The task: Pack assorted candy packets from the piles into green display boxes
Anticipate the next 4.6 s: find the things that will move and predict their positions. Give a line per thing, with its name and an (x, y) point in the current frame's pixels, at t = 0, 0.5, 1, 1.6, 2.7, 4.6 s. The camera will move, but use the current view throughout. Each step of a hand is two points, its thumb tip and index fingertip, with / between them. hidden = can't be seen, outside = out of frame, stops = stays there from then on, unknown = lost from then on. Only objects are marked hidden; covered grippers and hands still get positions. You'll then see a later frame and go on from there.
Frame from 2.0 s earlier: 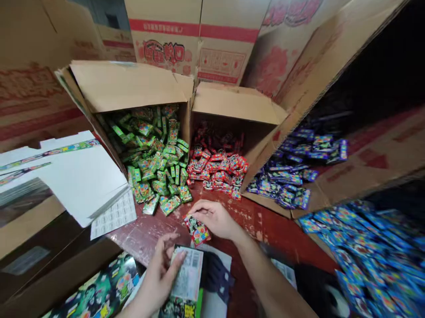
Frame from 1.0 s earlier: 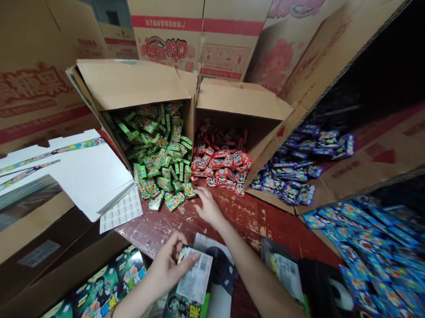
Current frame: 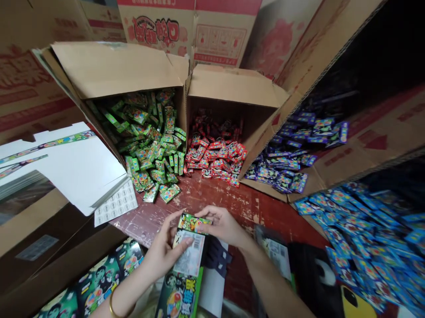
green display box: (181, 276) (181, 280) (182, 275) (181, 279) (180, 282) (195, 226)
green candy packet: (194, 223) (193, 229) (186, 232) hidden hidden hidden
left hand: (190, 238)/(182, 214) (189, 238)/(182, 222) (189, 238)/(180, 216) (188, 238)/(182, 227) (190, 233)/(186, 232) (163, 227)/(174, 213)
right hand: (198, 230)/(195, 218) (207, 238)/(209, 221) (206, 239)/(208, 231) (200, 238)/(201, 236) (203, 225)/(204, 226) (217, 262)/(224, 231)

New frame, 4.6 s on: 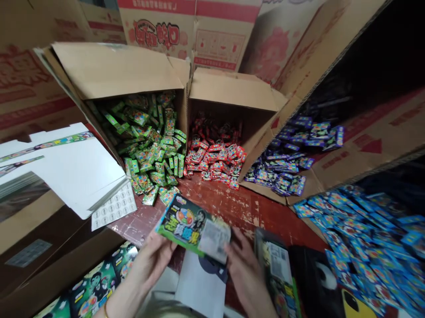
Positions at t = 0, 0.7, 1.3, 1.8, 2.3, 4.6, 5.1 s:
green display box: (195, 230) (191, 301) (193, 307) (193, 305) (192, 302) hidden hidden
left hand: (163, 230)/(173, 216) (196, 252)/(190, 246) (204, 243)/(203, 248) (211, 262)/(202, 249) (211, 261)/(201, 246) unknown
right hand: (217, 266)/(224, 234) (217, 258)/(234, 241) (220, 252)/(228, 234) (217, 248)/(219, 249) (206, 249)/(211, 247) unknown

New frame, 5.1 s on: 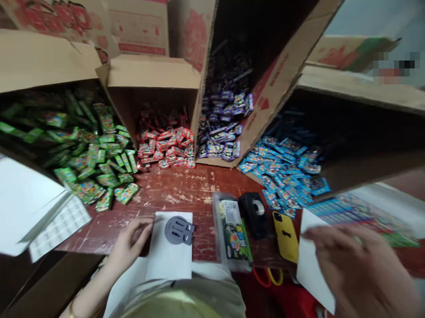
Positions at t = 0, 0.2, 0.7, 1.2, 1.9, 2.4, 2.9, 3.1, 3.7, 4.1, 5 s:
white sticker sheet: (170, 248) (170, 248) (163, 262) (150, 233) (150, 250) (147, 233) (150, 247) (148, 250) (155, 257) (168, 250) (168, 244)
dark gray slotted plastic stand: (179, 231) (179, 231) (179, 232) (192, 229) (192, 229) (192, 229) (193, 225) (193, 224) (193, 222) (196, 227) (181, 234)
left hand: (153, 225)/(154, 221) (159, 224)/(158, 211) (164, 225)/(157, 231) (167, 255)/(174, 243) (167, 231)/(161, 230) (156, 215)/(153, 223) (153, 212)/(144, 228) (152, 216)/(144, 231) (153, 226)/(150, 236) (162, 220)/(161, 223) (228, 285)/(237, 259)

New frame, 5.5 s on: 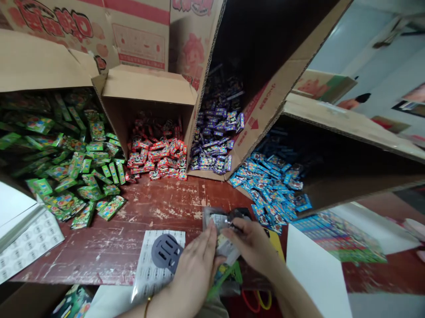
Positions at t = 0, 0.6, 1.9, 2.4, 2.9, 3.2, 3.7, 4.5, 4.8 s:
green display box: (222, 256) (207, 292) (216, 244) (184, 245) (163, 246) (150, 273) (137, 304) (139, 221) (133, 229)
blue candy packet: hidden hidden hidden hidden (252, 191) (212, 207) (187, 242) hidden hidden
purple candy packet: hidden hidden hidden hidden hidden hidden hidden (221, 164) (188, 194)
left hand: (218, 254)/(217, 227) (190, 253)/(190, 264) (184, 216)/(176, 213) unknown
right hand: (224, 228)/(232, 242) (229, 237)/(224, 243) (188, 240)/(193, 222) (253, 180)/(253, 183) (255, 194)/(253, 191) (219, 206)/(223, 197) (179, 226)/(173, 236) (215, 166)/(215, 162) (195, 186)/(196, 184)

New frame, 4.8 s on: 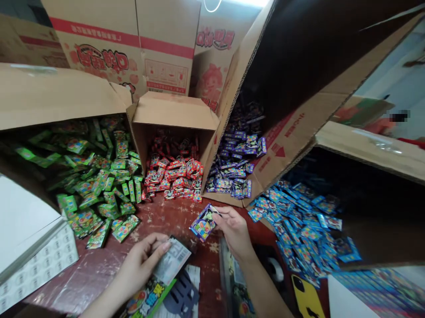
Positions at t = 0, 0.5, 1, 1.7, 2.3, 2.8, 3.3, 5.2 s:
green display box: (158, 283) (162, 294) (162, 294) (149, 285) (143, 284) (151, 300) (135, 277) (74, 314)
purple candy packet: (205, 223) (204, 248) (216, 222) (210, 215) (201, 217) (187, 257) hidden hidden
left hand: (169, 243)/(172, 243) (177, 251)/(180, 252) (176, 256)/(178, 254) (162, 250)/(164, 247) (161, 246)/(162, 244) (172, 254)/(175, 254) (151, 236)/(154, 240) (74, 259)/(83, 257)
right hand: (213, 215)/(214, 210) (206, 229)/(214, 233) (218, 218)/(225, 202) (203, 208)/(204, 211) (203, 217)/(210, 206) (182, 241)/(183, 245) (183, 182)/(178, 180) (125, 237)/(134, 219)

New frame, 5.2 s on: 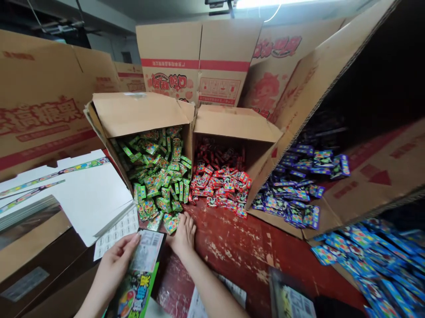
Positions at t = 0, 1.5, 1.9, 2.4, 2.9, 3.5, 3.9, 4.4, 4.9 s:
green display box: (138, 281) outside outside outside outside outside outside outside (221, 302)
green candy packet: (173, 223) (195, 278) hidden hidden hidden hidden hidden hidden hidden
left hand: (142, 236)/(144, 236) (189, 281)/(185, 255) (188, 279)/(189, 270) (193, 272)/(192, 273) (194, 272)/(189, 275) (199, 273)/(195, 275) (201, 277)/(195, 274) (208, 295)/(197, 279) outside
right hand: (170, 231)/(178, 217) (203, 292)/(202, 275) (204, 284)/(203, 277) (206, 280)/(205, 275) (241, 270)/(238, 269) (240, 279)/(240, 272) (246, 271)/(250, 255) (204, 281)/(211, 254) (251, 258)/(254, 244)

